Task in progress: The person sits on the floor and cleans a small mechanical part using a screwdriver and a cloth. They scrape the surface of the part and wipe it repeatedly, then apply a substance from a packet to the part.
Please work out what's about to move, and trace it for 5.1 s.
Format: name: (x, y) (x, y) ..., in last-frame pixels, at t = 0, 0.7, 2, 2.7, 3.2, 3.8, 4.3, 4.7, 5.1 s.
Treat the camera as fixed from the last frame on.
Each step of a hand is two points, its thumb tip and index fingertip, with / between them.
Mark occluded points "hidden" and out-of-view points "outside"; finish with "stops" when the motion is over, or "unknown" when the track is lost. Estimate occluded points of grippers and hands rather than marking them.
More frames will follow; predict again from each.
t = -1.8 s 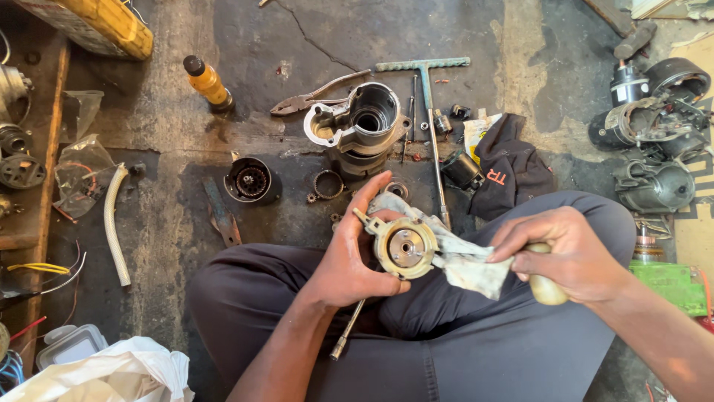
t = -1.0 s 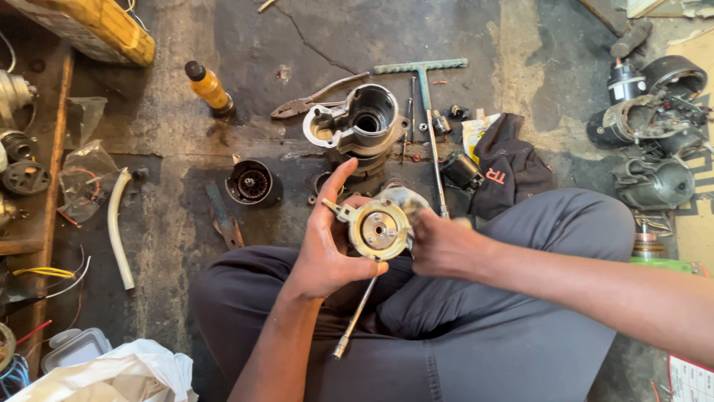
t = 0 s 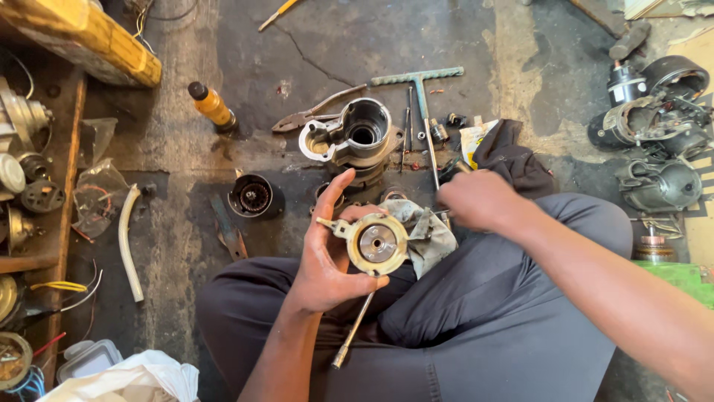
starter drive gear assembly with cream ring: (377, 243) (299, 225) (396, 316) (356, 291) (355, 291) (383, 293) (410, 317) (414, 318) (409, 326)
screwdriver with cream handle: (448, 213) (465, 222) stops
yellow and white grease packet: (475, 142) (475, 142) (475, 142) (475, 142) (520, 149) (491, 158) (447, 242) (443, 257) (432, 264)
black cloth with red letters: (513, 162) (513, 162) (513, 162) (523, 196) (515, 199) (520, 161) stops
long steel socket wrench: (359, 318) (382, 318) (418, 301) stops
left hand: (382, 281)/(350, 171) (317, 263)/(270, 169) (401, 336)/(373, 284) (360, 296)/(330, 268) (360, 304)/(330, 268) (391, 315)/(366, 266) (416, 348)/(406, 276) (412, 331)/(407, 275) (400, 346)/(407, 279)
right hand: (459, 214)/(455, 206) (414, 295)/(387, 274) (440, 340)/(442, 314) (535, 158)/(534, 144) (512, 178)/(527, 160) (468, 164)/(464, 155) (429, 243)/(427, 229) (422, 264)/(415, 259) (415, 282)/(406, 263)

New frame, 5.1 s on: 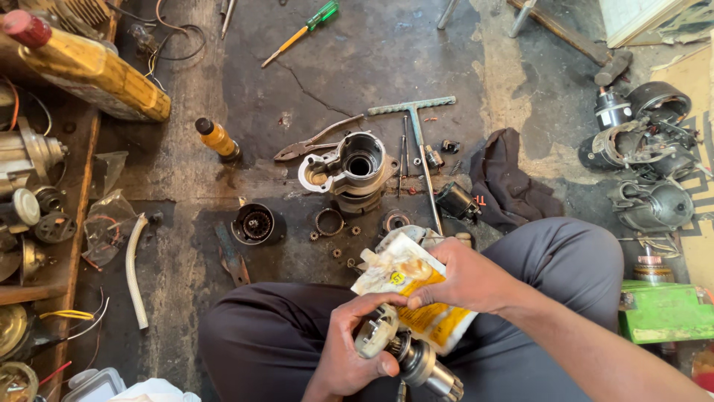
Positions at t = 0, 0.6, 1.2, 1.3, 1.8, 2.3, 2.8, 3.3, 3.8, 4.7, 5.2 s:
starter drive gear assembly with cream ring: (404, 351) (405, 352) (394, 361) (390, 360) (398, 362) (407, 363) (399, 361) (395, 354) (403, 352) stops
yellow and white grease packet: (417, 290) (418, 290) (408, 274) (407, 273) (407, 269) (399, 271) (408, 267) (400, 264) (411, 263) (408, 259) (407, 258)
left hand: (393, 371)/(404, 302) (394, 374)/(403, 296) (374, 374)/(399, 300) (363, 370)/(396, 300) (381, 378)/(411, 308) outside/(419, 318) (379, 379)/(406, 305) (376, 376)/(399, 301) (394, 376)/(410, 303) (387, 368)/(405, 297) (391, 369)/(407, 298)
right hand: (412, 305)/(404, 286) (418, 302)/(408, 267) (410, 333)/(390, 281) (410, 335)/(390, 279) (417, 308)/(394, 268) (420, 307)/(402, 273) (423, 311)/(396, 267) (421, 310)/(399, 264) (418, 312)/(418, 236) (415, 313)/(405, 246) (414, 316)/(397, 259)

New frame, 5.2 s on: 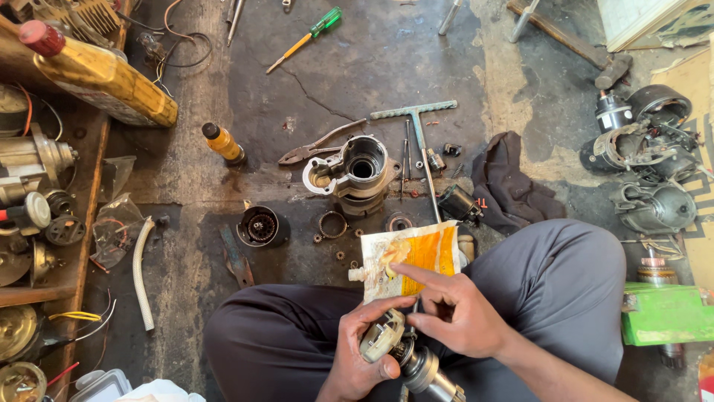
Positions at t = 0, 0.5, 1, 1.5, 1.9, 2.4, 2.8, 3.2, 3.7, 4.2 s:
starter drive gear assembly with cream ring: (404, 354) (391, 356) (386, 325) (383, 281) (381, 276) (372, 278) (369, 281) (352, 279) (362, 281) (358, 283)
yellow and white grease packet: (408, 262) (410, 270) (513, 189) stops
left hand: (392, 372)/(409, 303) (371, 374)/(398, 302) (426, 349)/(380, 290) (381, 312)/(356, 246) (373, 297)/(355, 243) (367, 295)/(349, 244) (373, 301)/(353, 247) (359, 296)/(344, 245) (362, 299)/(349, 245) (364, 304)/(353, 249)
right hand: (416, 321)/(399, 264) (440, 258)/(440, 180) (531, 177)/(520, 116) (443, 245)/(488, 129) (390, 304)/(443, 218) (390, 327)/(385, 259) (380, 328)/(374, 263) (359, 348)/(372, 279) (371, 332)/(384, 279) (358, 347)/(379, 283)

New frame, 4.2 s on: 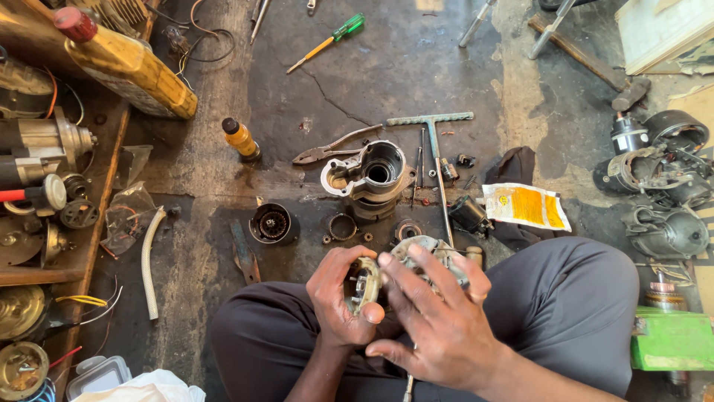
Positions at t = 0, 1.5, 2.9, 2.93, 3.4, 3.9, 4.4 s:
starter drive gear assembly with cream ring: (373, 287) (391, 294) (387, 293) (387, 293) (393, 292) (399, 299) (392, 299)
right hand: (369, 351)/(393, 287) (401, 328)/(427, 239) (391, 342)/(407, 280) (390, 340)/(405, 278) (411, 337)/(425, 270) (417, 324)/(430, 242) (421, 313)/(426, 238)

